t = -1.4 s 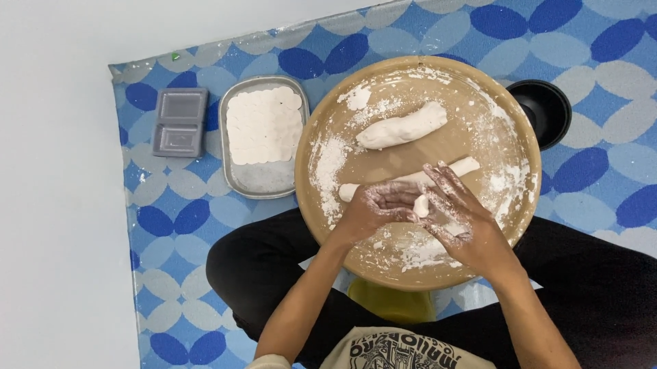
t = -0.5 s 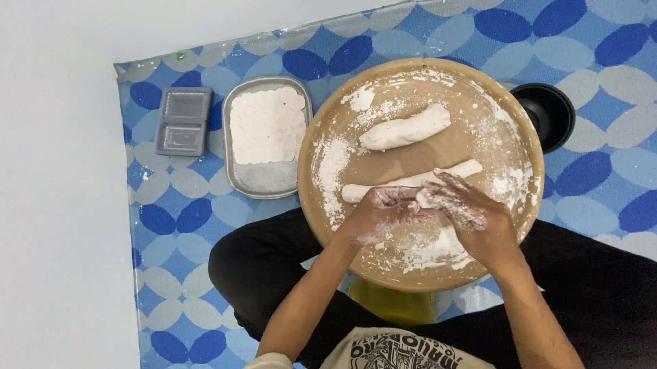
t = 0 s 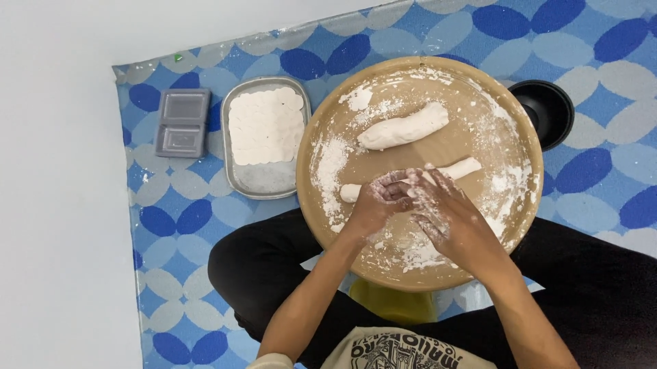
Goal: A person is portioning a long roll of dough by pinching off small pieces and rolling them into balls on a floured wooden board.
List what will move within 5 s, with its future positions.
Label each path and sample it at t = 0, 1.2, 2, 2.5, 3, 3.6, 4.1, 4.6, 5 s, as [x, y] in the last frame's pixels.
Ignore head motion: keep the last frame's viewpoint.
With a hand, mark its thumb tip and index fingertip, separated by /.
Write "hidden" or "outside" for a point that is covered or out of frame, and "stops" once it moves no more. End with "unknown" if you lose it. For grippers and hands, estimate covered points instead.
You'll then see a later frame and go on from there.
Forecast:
small white dough piece: hidden [423, 195] [420, 194] [419, 206] [420, 212] [427, 210] [428, 208] [427, 204] [425, 203]
left hand: [411, 205]/[410, 174] [410, 190]/[412, 166] [401, 199]/[404, 191] [414, 213]/[417, 184] [407, 220]/[407, 194] [409, 208]/[422, 177] [417, 205]/[415, 175] [416, 210]/[417, 194] [412, 201]/[409, 178]
right hand: [430, 228]/[420, 182] [440, 204]/[439, 191] [426, 204]/[423, 189] [442, 214]/[420, 189] [430, 230]/[423, 192] [434, 222]/[435, 199] [425, 224]/[431, 191] [430, 210]/[431, 199] [442, 214]/[437, 199]

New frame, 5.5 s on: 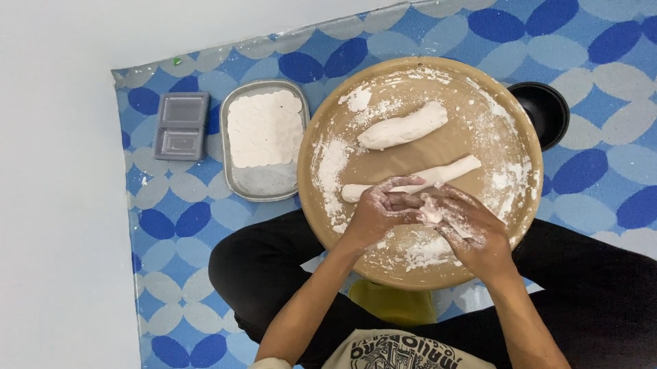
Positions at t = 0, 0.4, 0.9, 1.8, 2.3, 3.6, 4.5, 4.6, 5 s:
small white dough piece: [431, 214] [429, 210] [424, 216] [430, 206] hidden hidden hidden hidden [418, 236]
left hand: [419, 214]/[417, 177] [423, 222]/[421, 177] [420, 214]/[416, 168] [420, 212]/[419, 196] [379, 195]/[415, 200] [357, 154]/[419, 139] [345, 212]/[375, 164] [338, 173]/[396, 140] [361, 181]/[412, 170]
right hand: [433, 220]/[436, 207] [432, 211]/[432, 202] [433, 216]/[430, 207] [436, 218]/[439, 206] [452, 213]/[449, 201] [377, 202]/[397, 144] [385, 195]/[400, 135] [384, 198]/[402, 136] [431, 198]/[433, 136]

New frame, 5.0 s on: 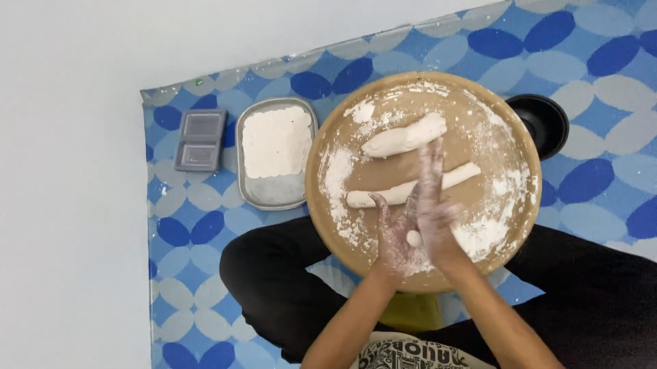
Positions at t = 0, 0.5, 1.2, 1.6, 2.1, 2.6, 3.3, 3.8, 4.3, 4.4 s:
left hand: [360, 188]/[409, 180] [360, 189]/[406, 171] [382, 231]/[383, 167] [354, 232]/[375, 163] [380, 194]/[406, 157] [373, 177]/[416, 153] [354, 170]/[391, 132] [367, 181]/[407, 149] [352, 226]/[378, 174] [353, 184]/[403, 164]
right hand: [423, 200]/[422, 142] [408, 180]/[421, 133] [399, 178]/[441, 112] [379, 234]/[388, 166] [395, 194]/[421, 142] [389, 178]/[422, 130] [402, 185]/[429, 131] [400, 178]/[422, 130] [374, 207]/[400, 166] [391, 189]/[415, 142]

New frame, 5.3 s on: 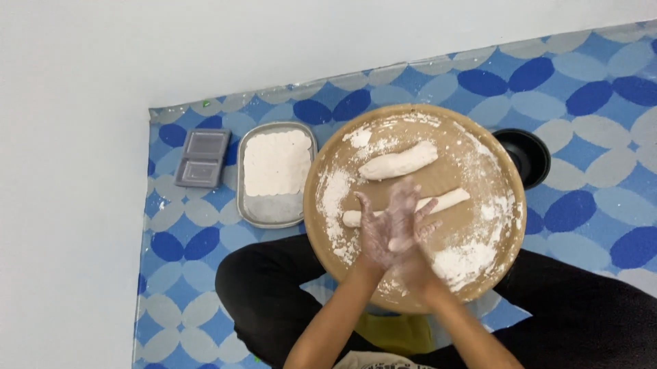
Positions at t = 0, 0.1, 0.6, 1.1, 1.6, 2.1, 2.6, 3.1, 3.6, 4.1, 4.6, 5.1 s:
small white dough piece: [395, 244] [395, 235] [413, 212] [409, 211] [411, 204] [403, 202] [404, 201] [398, 202] [400, 200] [403, 201] [402, 206] [406, 210]
left hand: [359, 196]/[403, 180] [351, 193]/[402, 179] [405, 196]/[413, 198] [408, 221]/[401, 195] [397, 210]/[391, 190] [393, 203]/[393, 195] [401, 207]/[396, 200] [397, 203]/[393, 196] [401, 206]/[395, 189] [399, 207]/[390, 188] [403, 213]/[393, 188] [406, 223]/[396, 189]
right hand: [393, 232]/[393, 183] [436, 205]/[439, 160] [410, 221]/[419, 199] [413, 224]/[416, 207] [415, 215]/[418, 200] [408, 214]/[411, 190] [412, 210]/[417, 197] [404, 211]/[410, 198] [413, 211]/[415, 194] [411, 207]/[412, 195] [412, 215]/[415, 208] [409, 218]/[411, 206]

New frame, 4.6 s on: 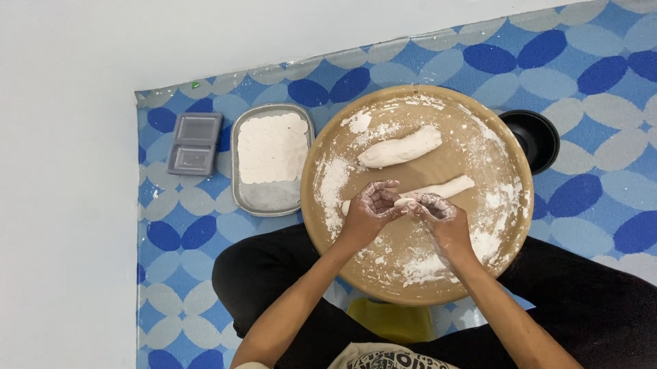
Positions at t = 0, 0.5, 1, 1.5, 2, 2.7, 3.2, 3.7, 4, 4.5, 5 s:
left hand: [406, 213]/[396, 185] [409, 224]/[399, 187] [409, 219]/[398, 182] [407, 213]/[396, 183] [401, 212]/[399, 197] [404, 217]/[403, 202] [410, 213]/[405, 192] [411, 225]/[404, 189] [405, 216]/[398, 188] [404, 209]/[393, 177] [405, 218]/[403, 205]
right hand: [415, 214]/[418, 205] [412, 217]/[415, 204] [413, 217]/[419, 197] [412, 218]/[416, 200] [412, 212]/[419, 196] [417, 208]/[421, 200] [414, 211]/[420, 198] [418, 217]/[423, 201] [417, 222]/[424, 191] [417, 215]/[420, 201] [415, 217]/[418, 205]

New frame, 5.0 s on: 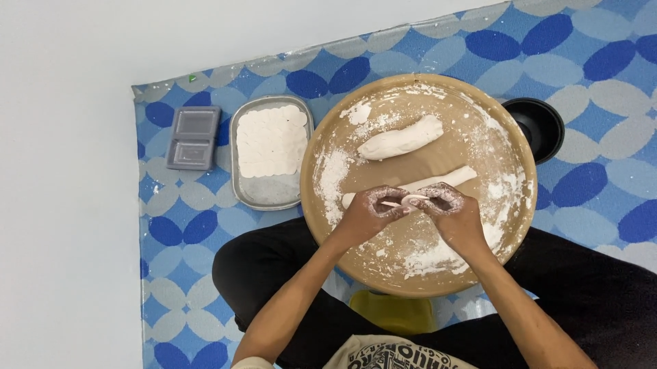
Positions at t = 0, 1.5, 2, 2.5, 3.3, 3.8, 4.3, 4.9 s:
left hand: [406, 211]/[404, 198] [403, 199]/[405, 190] [402, 201]/[402, 187] [404, 204]/[400, 177] [396, 204]/[396, 186] [410, 206]/[406, 182] [400, 200]/[401, 184] [401, 199]/[405, 180]
right hand: [416, 210]/[420, 198] [420, 211]/[424, 193] [420, 205]/[428, 187] [426, 201]/[432, 188] [415, 204]/[422, 185] [421, 207]/[427, 193] [418, 203]/[425, 185] [423, 199]/[428, 194]

